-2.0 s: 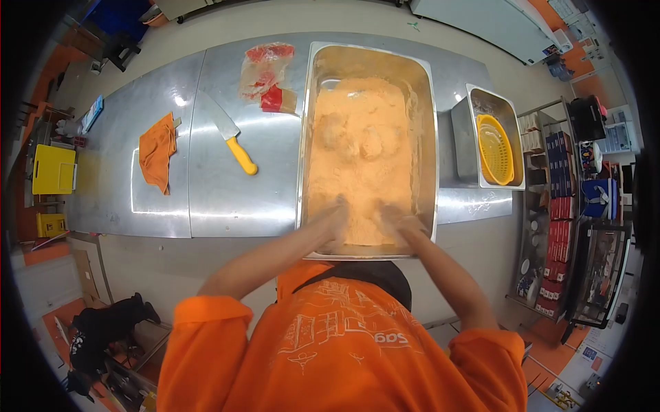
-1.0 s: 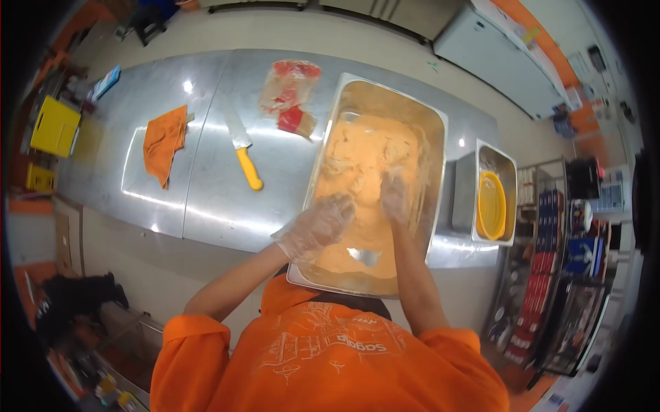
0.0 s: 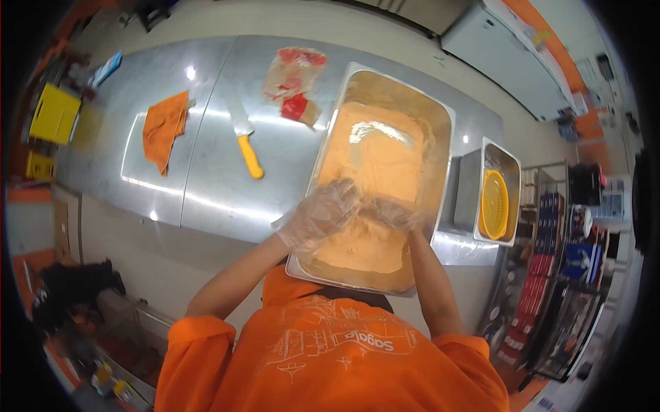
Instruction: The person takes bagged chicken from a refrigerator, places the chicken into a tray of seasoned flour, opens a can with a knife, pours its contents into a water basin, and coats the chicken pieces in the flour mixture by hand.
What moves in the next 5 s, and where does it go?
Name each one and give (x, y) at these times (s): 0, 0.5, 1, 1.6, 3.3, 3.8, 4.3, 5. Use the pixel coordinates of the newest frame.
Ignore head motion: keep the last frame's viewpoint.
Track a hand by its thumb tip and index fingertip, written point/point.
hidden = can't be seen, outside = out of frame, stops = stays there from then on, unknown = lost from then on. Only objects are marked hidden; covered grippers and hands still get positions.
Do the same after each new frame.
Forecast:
left hand: (353, 206)/(355, 188) (354, 202)/(356, 187) (351, 202)/(346, 211) (348, 199)/(357, 207) (341, 205)/(345, 203) (353, 220)/(347, 222) (342, 206)/(349, 214) (385, 202)/(396, 199)
right hand: (370, 197)/(372, 198) (337, 214)/(334, 207) (385, 218)/(384, 218) (368, 220)/(358, 222) (341, 193)/(339, 190) (386, 215)/(381, 215) (382, 221)/(376, 221) (403, 209)/(399, 197)

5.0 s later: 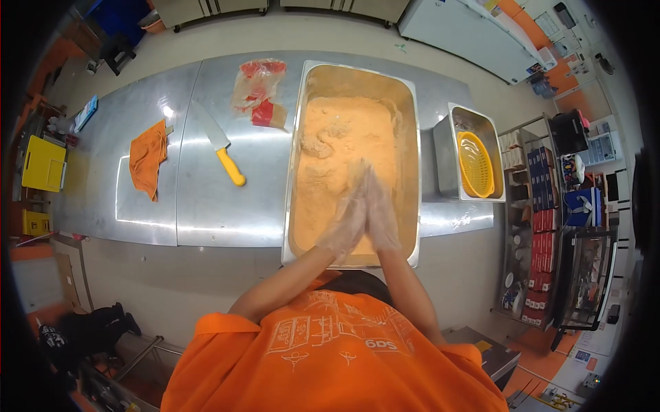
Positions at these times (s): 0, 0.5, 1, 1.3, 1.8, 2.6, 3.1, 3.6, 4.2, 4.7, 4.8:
yellow tin can: hidden hidden outside outside outside outside outside outside outside (317, 383) (337, 368)
left hand: (357, 176)/(369, 173) (362, 189)/(369, 178) (228, 355)/(218, 338) outside/(214, 411) outside outside outside outside outside (317, 396)/(323, 392) (340, 383)/(344, 377)
right hand: (376, 178)/(372, 170) (368, 186)/(360, 180) (324, 187)/(320, 163) (178, 330)/(168, 309) outside (123, 401)/(121, 397) outside outside outside (330, 393)/(338, 395) (350, 376)/(360, 378)

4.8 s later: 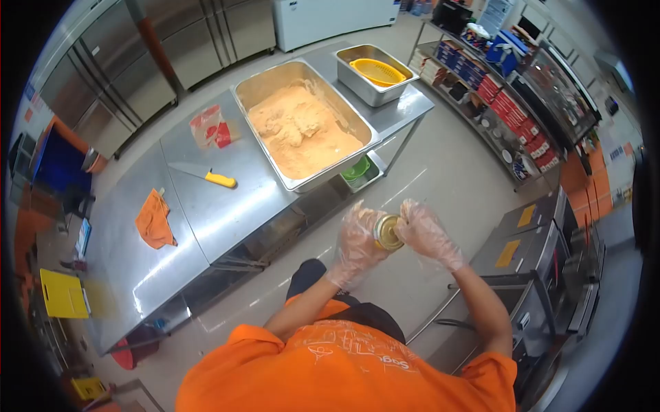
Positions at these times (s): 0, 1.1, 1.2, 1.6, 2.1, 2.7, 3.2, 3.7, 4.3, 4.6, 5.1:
yellow-handled knife: (204, 174) (204, 174) (204, 174) (204, 174) (200, 163) (248, 194) (254, 207) (265, 223) (260, 202) (240, 191) (252, 187)
yellow tin can: (384, 232) (324, 113) (301, 114) (198, 208) (186, 220) (186, 218) (185, 218) (185, 219) (188, 218) (188, 214) (237, 75)
round gold can lid: (390, 232) (317, 95) (290, 98) (196, 206) (187, 218) (190, 217) (192, 217) (195, 219) (183, 224) stops
left hand: (395, 237)/(387, 216) (330, 118)/(317, 98) (307, 119)/(288, 100) (209, 194)/(196, 198) (195, 215)/(177, 206) (192, 214)/(175, 199) (190, 216)/(178, 203) (193, 216)/(181, 203) (197, 215)/(183, 202) (200, 210)/(189, 201) (250, 80)/(247, 60)
right hand: (398, 225)/(405, 218) (318, 115)/(325, 87) (292, 108)/(299, 85) (211, 168)/(215, 162) (213, 165)/(216, 158) (291, 194)/(287, 171) (295, 214)/(289, 195) (295, 233)/(295, 221) (274, 228)/(282, 223) (253, 210)/(265, 210) (270, 201)/(280, 201)

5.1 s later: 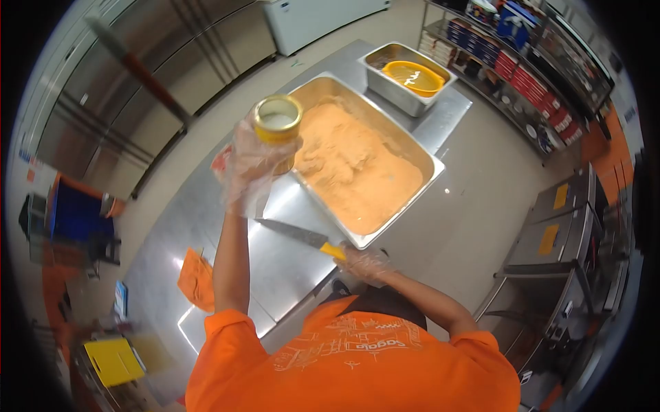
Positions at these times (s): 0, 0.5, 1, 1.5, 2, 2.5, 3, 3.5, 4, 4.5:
yellow-handled knife: (309, 239) (312, 257) (319, 260) (317, 260) (319, 262) (324, 237) (295, 215) (299, 217) (293, 214) (287, 211)
yellow tin can: (276, 128) (400, 58) (396, 59) (394, 58) (392, 48) (259, 198) (253, 269) (261, 264) stops
round gold can lid: (236, 286) (236, 286) (236, 286) (236, 286) (236, 286) (236, 286) (236, 286) (238, 283) (239, 270) hidden
left hand: (303, 139)/(287, 107) (405, 64)/(408, 54) (407, 59)/(411, 57) (405, 59)/(409, 55) (413, 48)/(403, 37) (275, 190)/(238, 180) (260, 272)/(233, 268) (243, 287)/(232, 276) (247, 269)/(232, 255) (254, 250)/(240, 244)
right hand: (337, 257)/(345, 252) (341, 256)/(334, 249) (354, 252)/(347, 248) (353, 251)/(349, 248) (348, 242)/(349, 239) (317, 246)/(325, 242) (303, 244)/(316, 236) (309, 245)/(321, 243) (305, 243)/(316, 243) (298, 240)/(308, 237)

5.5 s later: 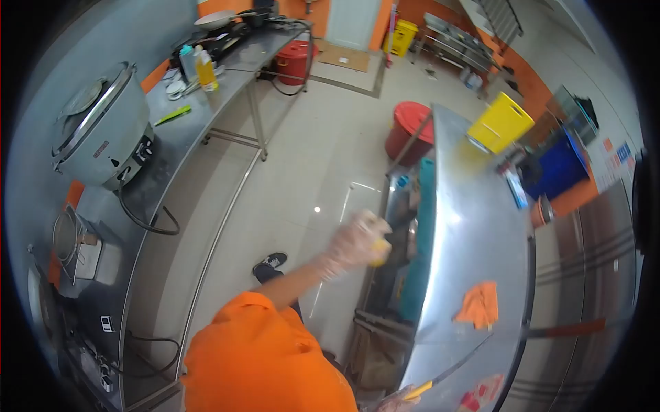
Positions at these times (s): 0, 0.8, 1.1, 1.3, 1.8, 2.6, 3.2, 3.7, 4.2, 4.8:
yellow-handled knife: (445, 373) (410, 330) (413, 374) (438, 363) (475, 366) stops
left hand: (381, 243)/(381, 224) (241, 76)/(240, 65) (273, 88)/(273, 71) (308, 160)/(316, 135) outside outside outside outside outside outside
right hand: (405, 387)/(411, 390) (377, 301)/(372, 316) (398, 367)/(393, 377) (409, 373)/(405, 381) outside outside outside outside outside outside

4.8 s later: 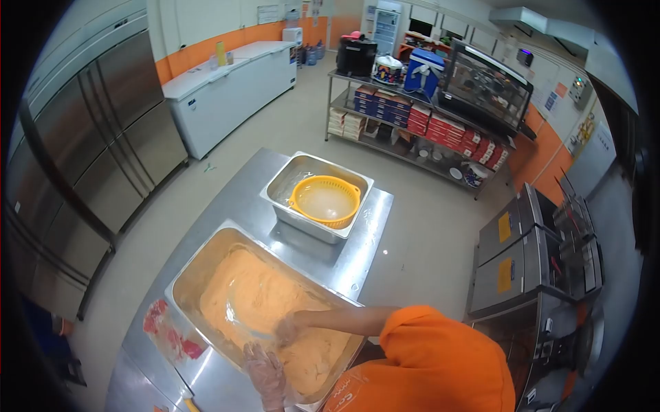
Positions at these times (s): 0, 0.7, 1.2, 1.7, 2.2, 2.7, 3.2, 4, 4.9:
flour-coated chicken piece: (281, 313) (281, 313) (281, 313) (281, 313) hidden hidden hidden (276, 326) hidden
left hand: (268, 349)/(253, 341) (277, 330)/(279, 331) (286, 345)/(295, 343) (308, 373)/(298, 364) (270, 355)/(277, 350) (282, 369)/(273, 357) (297, 345)/(286, 333) (281, 361)/(272, 356) (280, 360)/(273, 357)
right hand: (277, 339)/(284, 333) (290, 322)/(289, 327) (311, 337)/(314, 334) (310, 318)/(319, 321) (306, 313)/(314, 315) (297, 324)/(302, 319) (267, 318)/(275, 288) (266, 304)/(250, 313) (225, 327)/(218, 322)

